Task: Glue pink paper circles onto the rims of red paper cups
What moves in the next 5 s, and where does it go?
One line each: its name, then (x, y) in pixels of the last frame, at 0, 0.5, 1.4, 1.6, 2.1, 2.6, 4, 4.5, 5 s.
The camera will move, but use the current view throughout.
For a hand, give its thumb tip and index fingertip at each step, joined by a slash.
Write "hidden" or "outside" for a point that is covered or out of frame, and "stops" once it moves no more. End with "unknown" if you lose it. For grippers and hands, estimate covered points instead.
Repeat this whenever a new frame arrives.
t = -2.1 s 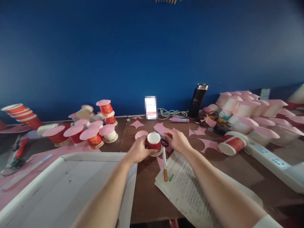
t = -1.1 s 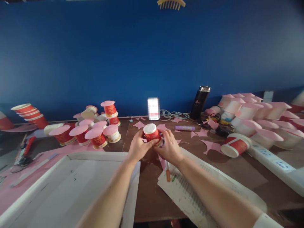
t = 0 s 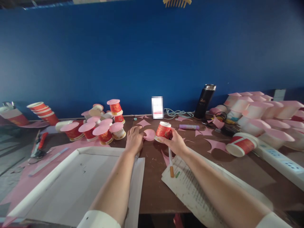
red paper cup: (164, 132) (162, 132) (157, 147) stops
pink paper circle: (149, 135) (141, 130) (150, 129) (154, 132) (156, 135) (156, 137) stops
left hand: (142, 138)/(146, 136) (141, 131)/(143, 130) (144, 128)/(142, 129) (147, 129)/(144, 132) (151, 131)/(147, 134) (152, 132)/(149, 135) (154, 135)/(151, 137) stops
right hand: (160, 137)/(164, 130) (159, 139)/(163, 130) (161, 138)/(160, 128) (167, 128)/(165, 133) (163, 134)/(168, 141) (162, 136)/(169, 142) (162, 136)/(165, 141) stops

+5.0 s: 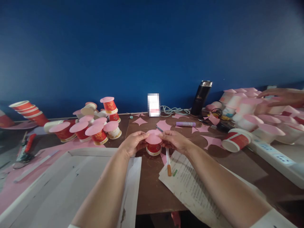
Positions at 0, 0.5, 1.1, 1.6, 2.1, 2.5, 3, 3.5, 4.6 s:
left hand: (150, 134)/(148, 135) (149, 134)/(147, 135) (153, 137)/(150, 133) (154, 138)/(151, 132) (155, 138)/(151, 131) (155, 140)/(150, 131) (148, 128)/(148, 124) (152, 132)/(154, 131) (148, 129)/(150, 126)
right hand: (158, 135)/(162, 139) (158, 134)/(161, 139) (156, 139)/(160, 139) (155, 139)/(160, 139) (156, 136)/(160, 140) (156, 138)/(160, 140) (161, 130)/(158, 125) (158, 133)/(154, 130) (158, 132)/(154, 129)

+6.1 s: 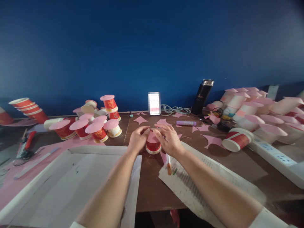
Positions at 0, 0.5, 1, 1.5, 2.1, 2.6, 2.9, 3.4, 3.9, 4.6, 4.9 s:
left hand: (150, 129)/(151, 128) (150, 129)/(151, 128) (149, 129)/(151, 128) (151, 128)/(152, 128) (151, 138)/(151, 130) (153, 141)/(153, 129) (152, 138)/(153, 129) (149, 134)/(151, 130) (150, 131)/(152, 131) stops
right hand: (155, 131)/(151, 130) (157, 129)/(152, 127) (159, 130)/(157, 125) (158, 131)/(157, 126) (154, 139)/(156, 126) (153, 140)/(155, 126) (153, 139)/(155, 127) (158, 132)/(158, 127) (158, 132)/(157, 127) stops

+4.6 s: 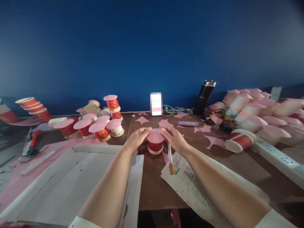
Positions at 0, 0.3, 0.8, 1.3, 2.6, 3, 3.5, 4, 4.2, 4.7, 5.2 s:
left hand: (153, 129)/(154, 130) (153, 129)/(154, 129) (152, 128)/(154, 128) (155, 137)/(155, 130) (152, 132)/(153, 129) (151, 129)/(151, 128) (151, 128)/(151, 129) (153, 127)/(154, 130) (154, 128)/(154, 129) (150, 125)/(153, 128) (156, 148)/(156, 129)
right hand: (161, 129)/(159, 128) (160, 130)/(158, 127) (159, 130)/(158, 127) (155, 140)/(156, 128) (161, 131)/(159, 128) (160, 129)/(159, 127) (159, 127)/(159, 127) (158, 126)/(158, 126) (157, 128)/(158, 125) (161, 126)/(160, 128) (165, 126)/(164, 130)

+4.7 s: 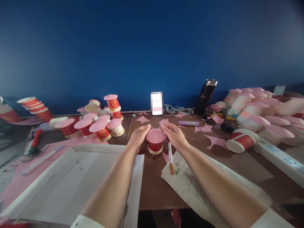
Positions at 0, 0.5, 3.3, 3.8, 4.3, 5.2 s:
red paper cup: (155, 146) (155, 146) hidden (86, 109) stops
pink paper circle: (155, 136) (155, 136) hidden (82, 102) stops
left hand: (151, 125)/(153, 128) (156, 148)/(157, 129) unknown
right hand: (162, 125)/(161, 128) (165, 125)/(164, 129) (154, 139)/(151, 142) (154, 139)/(152, 141) (155, 138)/(151, 140) (156, 137)/(153, 139)

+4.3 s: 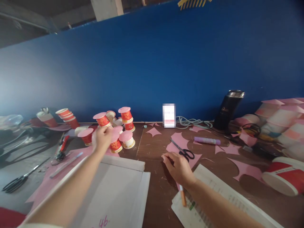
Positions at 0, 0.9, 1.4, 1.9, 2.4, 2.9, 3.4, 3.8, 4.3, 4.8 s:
small black-handled scissors: (182, 151) (182, 151) (182, 151) (182, 151) (182, 151) (182, 151) (182, 151) (182, 151) (180, 149) (190, 144)
right hand: (166, 157)/(162, 158) (167, 156)/(164, 158) (167, 157)/(164, 158) (167, 157)/(164, 158) (166, 157)/(164, 159) (166, 158)/(163, 159) (166, 158)/(163, 161) (159, 172)/(158, 173) (180, 154)/(179, 150) (194, 149)/(192, 149)

